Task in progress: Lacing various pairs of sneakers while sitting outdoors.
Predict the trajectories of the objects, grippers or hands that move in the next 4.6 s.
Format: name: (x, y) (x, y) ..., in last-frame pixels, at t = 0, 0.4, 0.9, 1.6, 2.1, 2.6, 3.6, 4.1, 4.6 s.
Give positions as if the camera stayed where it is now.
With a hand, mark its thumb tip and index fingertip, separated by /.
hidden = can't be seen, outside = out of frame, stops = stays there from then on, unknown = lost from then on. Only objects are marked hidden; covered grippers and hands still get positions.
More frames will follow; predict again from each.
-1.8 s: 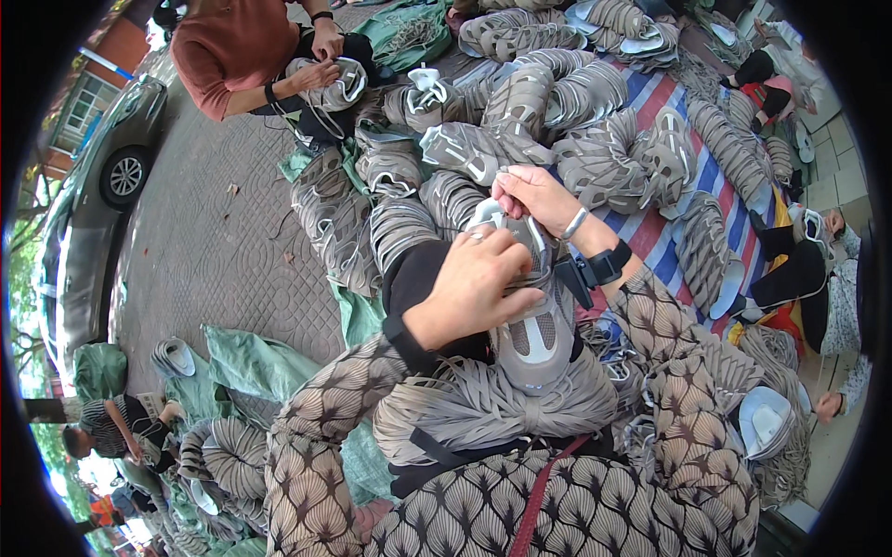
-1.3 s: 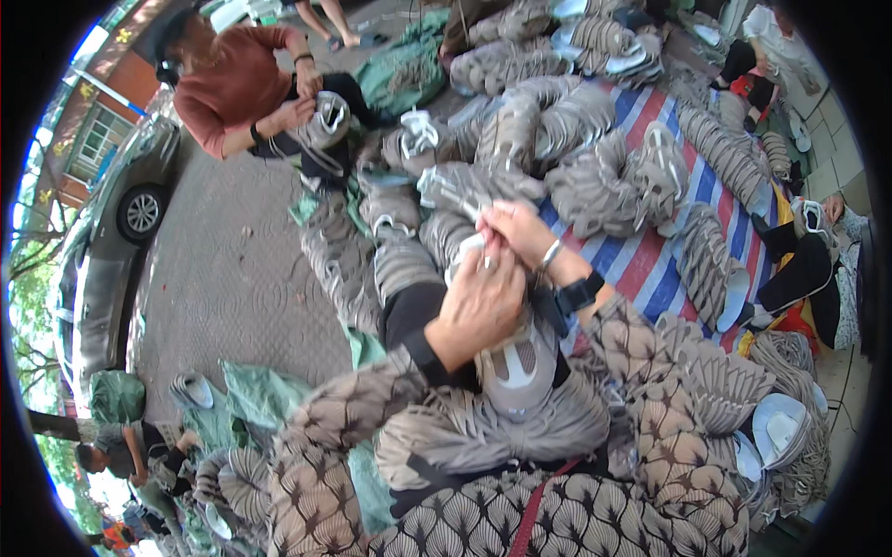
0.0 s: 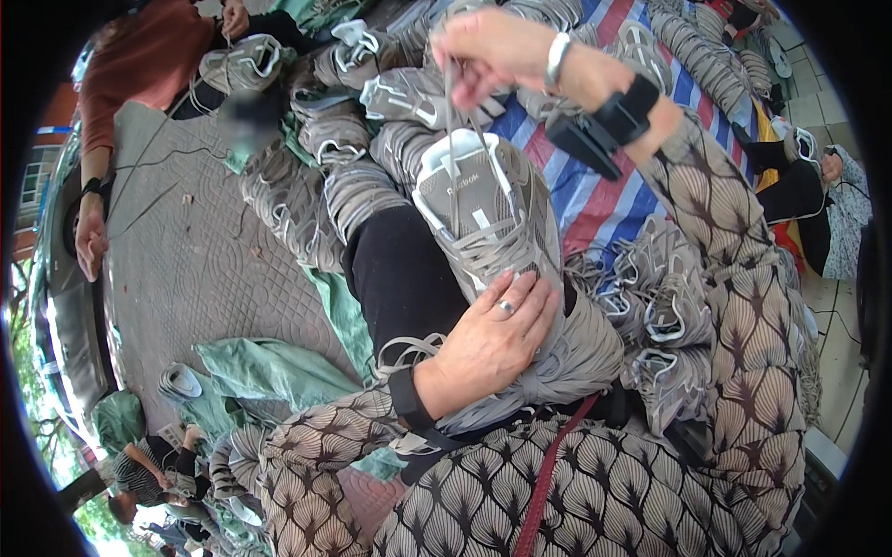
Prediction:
grey and white Reebok sneaker: (495, 251) (498, 240) (509, 243) (500, 248) (500, 231) (499, 234) (498, 245) (512, 284) (504, 270)
flat grey shoelace: (485, 230) (489, 227) (498, 222) (487, 223) (492, 212) (489, 214) (490, 211) (642, 100) (491, 240)
left hand: (527, 343)/(552, 294) (530, 324)/(559, 283) (471, 226)/(458, 208) (397, 110)/(427, 128) (461, 204)/(448, 195) (449, 216)/(436, 212) (498, 65)/(507, 67) (633, 116)/(640, 132) (456, 230)/(451, 223)
right hand: (427, 43)/(441, 69) (432, 22)/(437, 49) (469, 7)/(463, 26) (525, 151)/(527, 150) (512, 191)/(524, 187) (536, 180)/(527, 188) (485, 121)/(471, 141) (742, 50)/(697, 30) (476, 179)/(454, 189)

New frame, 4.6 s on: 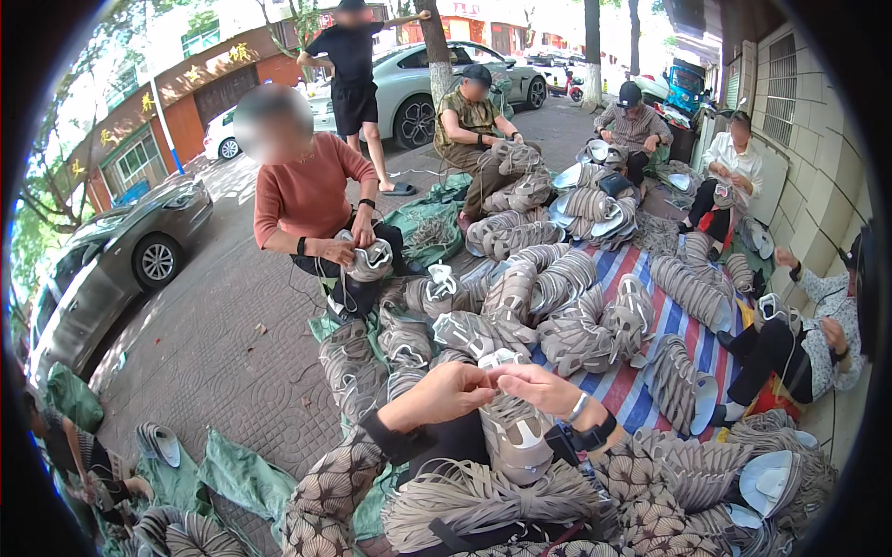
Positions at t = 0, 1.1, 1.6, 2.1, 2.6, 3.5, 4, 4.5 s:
flat grey shoelace: (510, 407) (509, 415) (510, 417) (509, 416) (508, 415) (510, 403) (510, 428) (509, 404)
left hand: (493, 397)/(489, 398) (502, 406)/(501, 405) (493, 403)/(488, 404) (490, 404)/(482, 404) (487, 401)/(481, 400) (469, 360)/(470, 355) (508, 365)/(521, 360) (471, 394)/(460, 399)
right hand: (508, 369)/(495, 378) (508, 404)/(511, 412) (530, 402)/(521, 398) (532, 395)/(512, 397) (526, 391)/(518, 384) (612, 371)/(601, 362) (700, 427)/(695, 423) (573, 374)/(567, 367)

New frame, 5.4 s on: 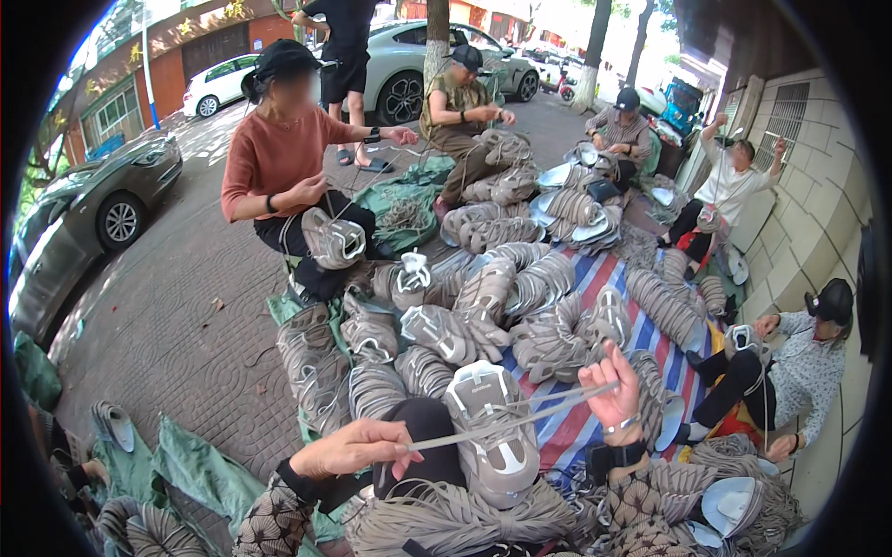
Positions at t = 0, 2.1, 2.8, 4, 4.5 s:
grey and white Reebok sneaker: (492, 434) (497, 452) (493, 436) stops
left hand: (406, 451)/(408, 470) (481, 427)/(471, 421) (473, 415)/(466, 407) (226, 499)/(227, 505) (226, 469)/(232, 470)
right hand: (620, 351)/(608, 343) (497, 416)/(500, 411) (490, 401)/(492, 397) (540, 414)/(541, 409) (615, 419)/(615, 417)

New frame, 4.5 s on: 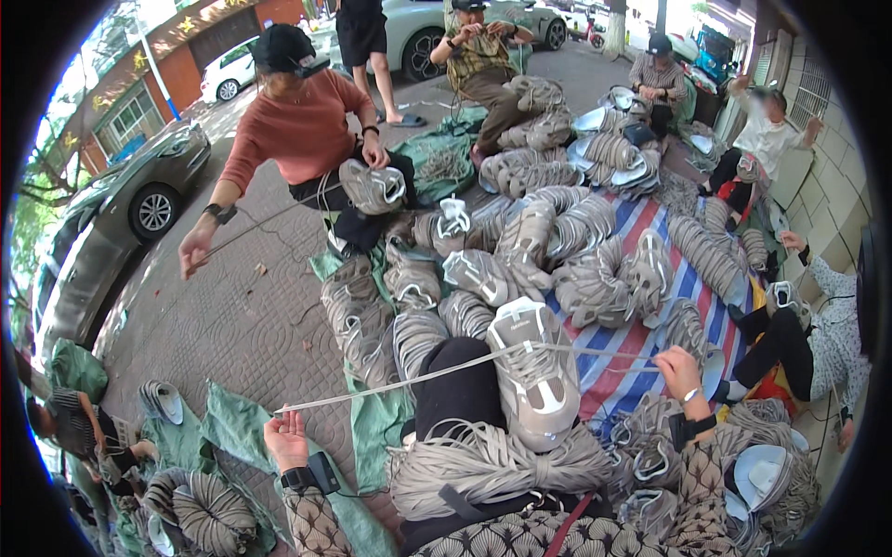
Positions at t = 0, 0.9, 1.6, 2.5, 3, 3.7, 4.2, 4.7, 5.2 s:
grey and white Reebok sneaker: (532, 373) (521, 361) (522, 355) (537, 361) (543, 374) (536, 369) (536, 386) (533, 362) (526, 375)
flat grey shoelace: (530, 359) (517, 347) (519, 340) (533, 344) (539, 364) (533, 359) (536, 383) (527, 354) (519, 370)
left hand: (271, 419)/(277, 420) (287, 424)/(290, 433) (292, 416)/(298, 418) (335, 350)/(335, 342) (490, 354)/(491, 351) (505, 357)/(503, 354) (505, 380)/(498, 375) (492, 233)/(491, 242) (488, 197)/(502, 212)
right hand: (658, 363)/(657, 361) (702, 402)/(700, 396) (681, 395)/(679, 387) (618, 330)/(610, 317) (572, 331)/(563, 320) (561, 335)/(552, 323) (561, 373)/(568, 362) (499, 213)/(498, 231) (502, 146)/(493, 157)

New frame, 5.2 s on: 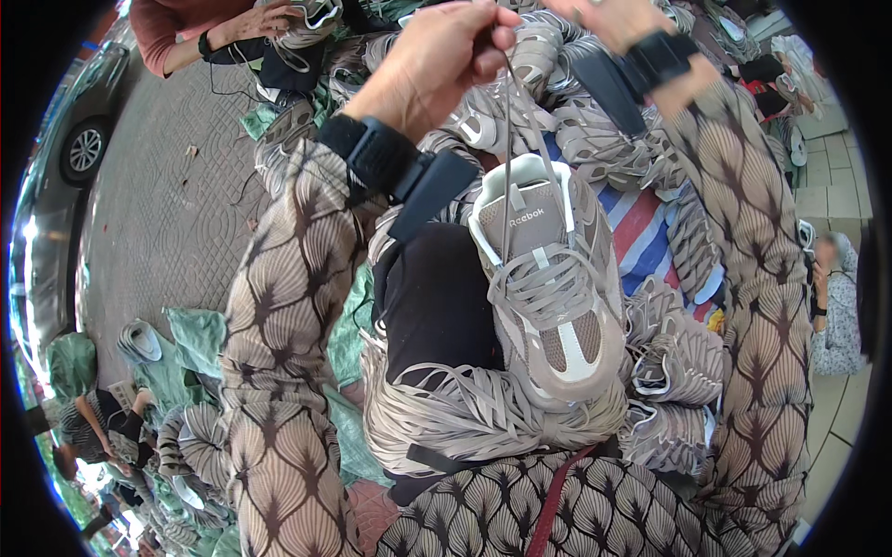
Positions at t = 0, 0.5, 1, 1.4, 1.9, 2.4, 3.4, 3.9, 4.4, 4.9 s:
grey and white Reebok sneaker: (549, 285) (570, 285) (578, 293) (576, 289) stops
flat grey shoelace: (541, 276) (563, 274) (576, 281) (572, 284) (557, 279) (565, 280) (556, 264) (563, 269) stops
left hand: (515, 4)/(539, 32) (531, 189)/(509, 185) (524, 298)/(514, 281) (516, 294)/(509, 286) (499, 235)/(491, 217) (585, 117)/(598, 152) (218, 303)/(226, 278) (456, 254)/(462, 247) (513, 278)/(510, 287) (501, 266)/(493, 268)
right hand: outside (578, 88)/(561, 112) (607, 101)/(584, 126) (593, 93)/(569, 117) (582, 48)/(561, 66) (550, 6)/(540, 31) (765, 255)/(757, 238) (620, 245)/(572, 187) (621, 234)/(584, 204) (616, 237)/(596, 192)

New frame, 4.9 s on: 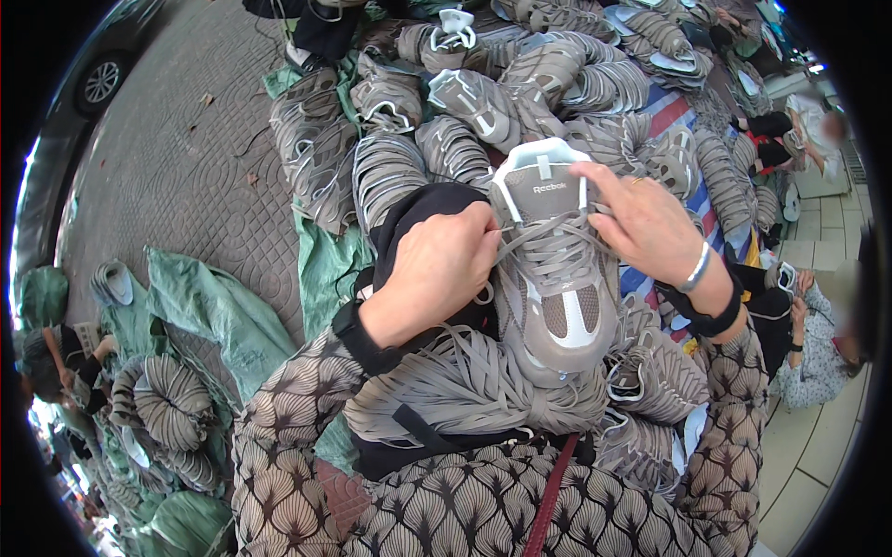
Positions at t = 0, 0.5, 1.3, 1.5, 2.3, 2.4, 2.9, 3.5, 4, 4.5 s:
flat grey shoelace: (551, 251) (560, 253) (551, 248) (546, 248) (552, 243) (552, 237) (551, 251) (542, 240) (549, 238) (518, 227)
left hand: (492, 235)/(483, 237) (505, 231)/(497, 224) (545, 117)/(541, 125) (531, 28)/(533, 40) (501, 56)/(512, 71) (419, 113)/(429, 130) (554, 193)/(548, 185) (511, 176)/(503, 175) (324, 135)/(347, 142) (319, 150)/(343, 144)
right hand: (602, 222)/(587, 179) (614, 226)/(595, 185) (566, 82)/(564, 89) (571, 30)/(565, 39) (700, 60)/(687, 61) (717, 106)/(705, 115) (599, 205)/(603, 218) (610, 201)/(593, 185) (598, 195)/(592, 196) (542, 235)/(539, 222)

